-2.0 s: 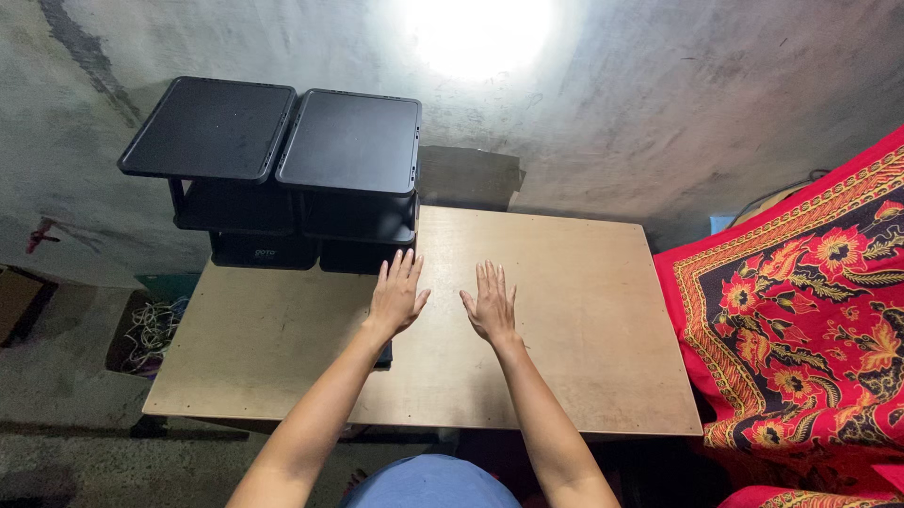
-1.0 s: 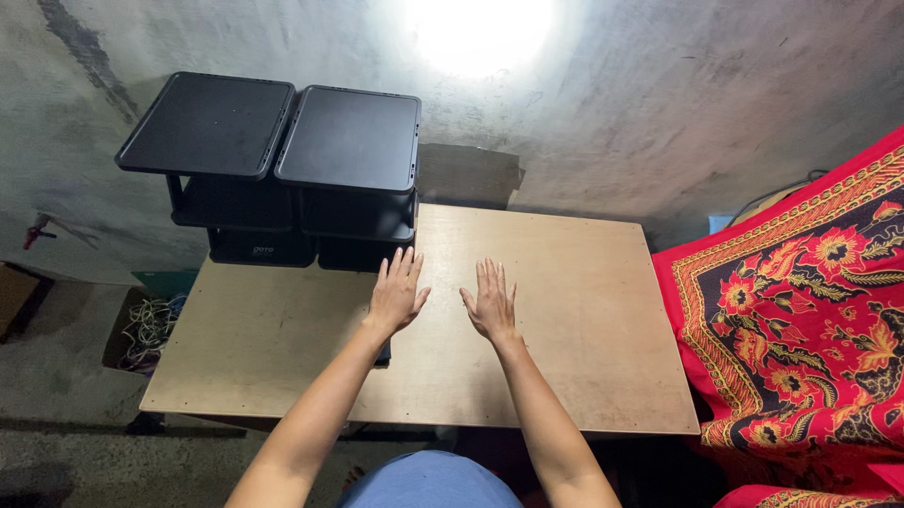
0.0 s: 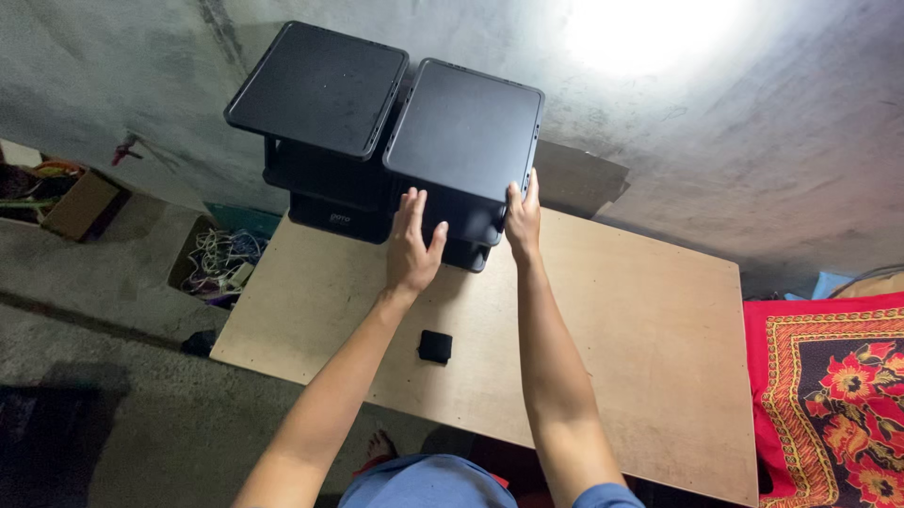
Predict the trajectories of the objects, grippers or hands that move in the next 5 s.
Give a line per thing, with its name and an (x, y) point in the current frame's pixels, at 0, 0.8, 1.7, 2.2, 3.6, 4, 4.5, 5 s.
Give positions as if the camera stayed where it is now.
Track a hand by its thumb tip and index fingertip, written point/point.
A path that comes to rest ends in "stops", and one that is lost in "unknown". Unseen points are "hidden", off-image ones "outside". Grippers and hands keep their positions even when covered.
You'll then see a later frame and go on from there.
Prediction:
black plastic tiered rack: (455, 190) (497, 216) (552, 264) (530, 256) (541, 255) (525, 256) stops
black square shelf tray: (465, 130) (549, 184) (659, 288) (635, 277) (623, 293) (612, 296) stops
black X-shaped brace: hidden hidden (607, 239) (591, 238) (601, 233) (582, 235) stops
left hand: (445, 222)/(420, 189) (487, 212)/(472, 175) (637, 332)/(643, 309) (618, 344)/(622, 320) (582, 280)/(615, 250) (578, 281)/(598, 258) (576, 283)/(597, 256) (570, 288)/(594, 261)
right hand: (513, 181)/(531, 165) (586, 276)/(587, 254) (639, 274)/(627, 260) (611, 283)/(608, 263) (606, 316)/(632, 289) (609, 290)/(612, 273) stops

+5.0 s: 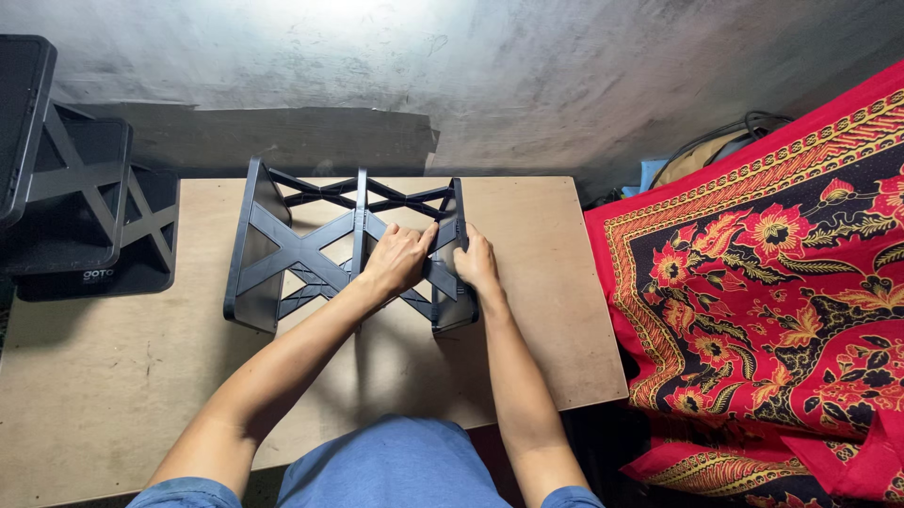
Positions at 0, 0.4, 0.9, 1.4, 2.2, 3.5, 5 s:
black plastic tiered rack: (356, 247) (355, 245) (360, 251) (361, 257) (348, 226) (349, 225) (340, 227)
black square shelf tray: (458, 254) (462, 254) (456, 257) (458, 265) (446, 228) stops
black X-shaped brace: (407, 295) (407, 294) (406, 295) (405, 295) (392, 207) hidden hidden
black X-shaped brace: (407, 200) (409, 201) (413, 204) (412, 207) (402, 180) (404, 202) (395, 200)
left hand: (417, 258)/(431, 222) (417, 257)/(432, 223) (422, 262)/(436, 215) (395, 203)/(359, 171) (355, 243)/(342, 219) (414, 231)/(426, 182) (407, 205)/(419, 173)
right hand: (462, 246)/(457, 225) (469, 247)/(464, 225) (449, 251)/(450, 232) (453, 205)/(470, 201) (448, 252)/(458, 230) (443, 248)/(460, 210) (455, 252)/(452, 233)

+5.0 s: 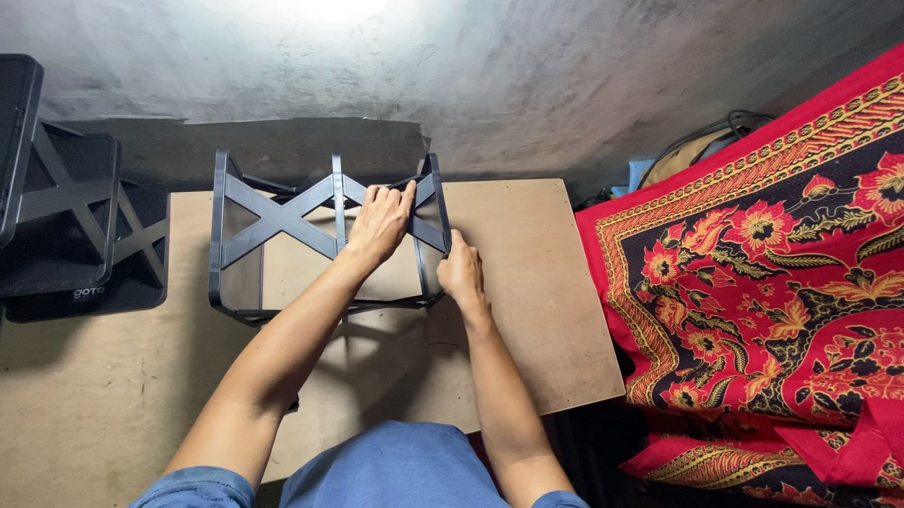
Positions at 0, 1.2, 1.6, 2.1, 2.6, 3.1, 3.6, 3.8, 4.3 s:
right hand: (450, 257)/(446, 237) (436, 212)/(433, 191) (437, 203)/(434, 181) (439, 207)/(432, 192) (436, 208)/(432, 193) (438, 206)/(434, 189) (438, 255)/(439, 222) (457, 254)/(449, 223) (439, 268)/(445, 210)

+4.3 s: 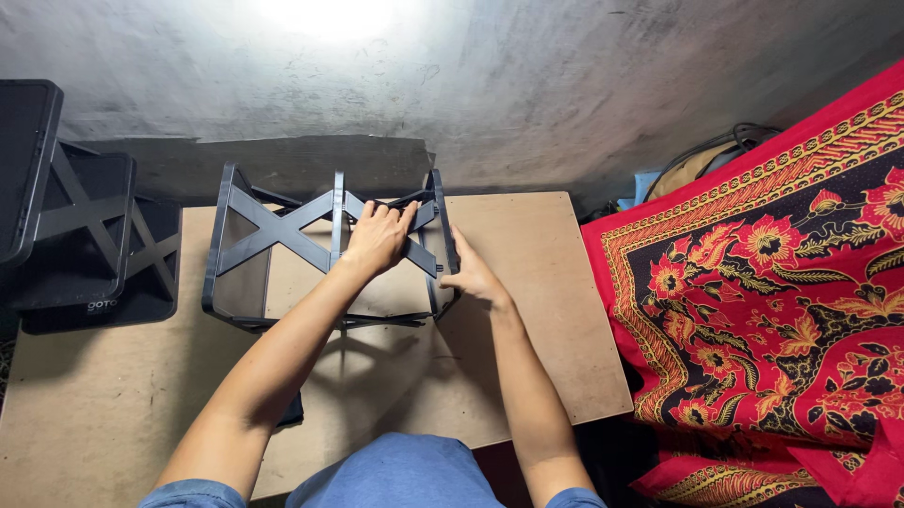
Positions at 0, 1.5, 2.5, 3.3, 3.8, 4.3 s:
black square shelf tray: (442, 247) (435, 247) (427, 259) (433, 247) (446, 245) (451, 244)
black X-shaped brace: hidden (380, 190) (380, 222) stops
black X-shaped brace: (387, 227) (387, 290) (384, 322) (387, 316) stops
left hand: (397, 234)/(412, 198) (341, 263)/(330, 248) (363, 273)/(327, 239) (396, 211)/(409, 184) (394, 216)/(407, 183) (388, 218)/(404, 189)
right hand: (441, 279)/(447, 222) (428, 264)/(441, 252) (422, 280)/(451, 247) (433, 251)/(439, 236) (439, 252)/(444, 220) (453, 210)/(459, 180)

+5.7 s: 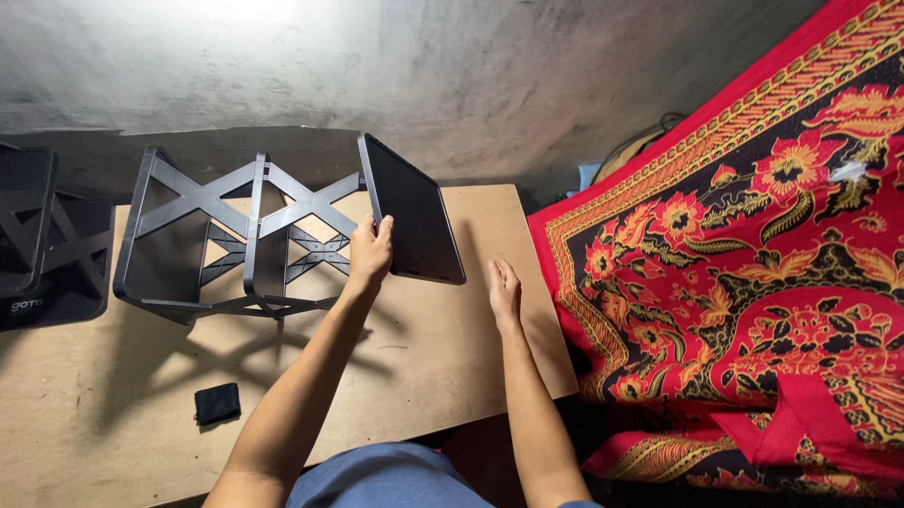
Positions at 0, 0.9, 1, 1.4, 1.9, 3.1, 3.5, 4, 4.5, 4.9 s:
black plastic tiered rack: (237, 237) (237, 237) (237, 237) (237, 237) (237, 237) (223, 251) (207, 246) (223, 248) stops
black square shelf tray: (412, 214) (478, 241) (478, 235) (476, 228) stops
black X-shaped brace: (311, 203) (311, 203) (311, 203) (311, 203) (311, 203) (336, 203) (329, 225) (384, 240) (496, 282) (489, 304)
black X-shaped brace: (294, 305) (294, 305) (294, 305) (294, 305) (294, 305) (311, 313) (296, 315) (305, 313) stops
left hand: (388, 218)/(390, 220) (436, 250)/(425, 230) (437, 243)/(428, 225) (449, 242)/(430, 222) (467, 223)/(449, 194) (261, 262)/(240, 209) (264, 245)/(234, 199) (362, 264)/(361, 238) (474, 302)/(473, 283) (465, 324)/(467, 309)
right hand: (489, 262)/(494, 255) (520, 266)/(530, 256) (519, 262)/(530, 252) (513, 253)/(525, 241) (477, 238)/(483, 216) (340, 201)/(326, 188) (332, 237)/(321, 204) (388, 255)/(392, 211) (508, 310)/(516, 287) (505, 322)/(507, 305)

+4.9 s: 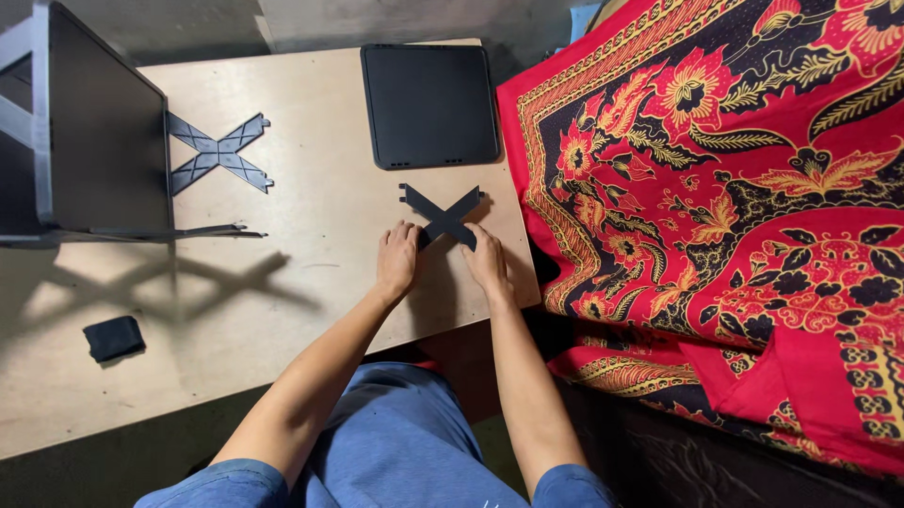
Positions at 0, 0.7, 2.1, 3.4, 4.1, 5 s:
black plastic tiered rack: (78, 148) (78, 148) (13, 150) (25, 179) outside (15, 191)
black X-shaped brace: (181, 234) (181, 234) (184, 203) (223, 160) (224, 170) (331, 165)
left hand: (415, 245)/(417, 227) (389, 227)/(375, 185) (82, 205)/(51, 141) (145, 237)/(101, 135) (140, 239)/(95, 137) (299, 209)/(286, 176)
right hand: (462, 244)/(467, 223) (412, 220)/(420, 181) (150, 204)/(121, 161) (223, 180)/(199, 125) (223, 184)/(201, 139) (348, 207)/(379, 137)

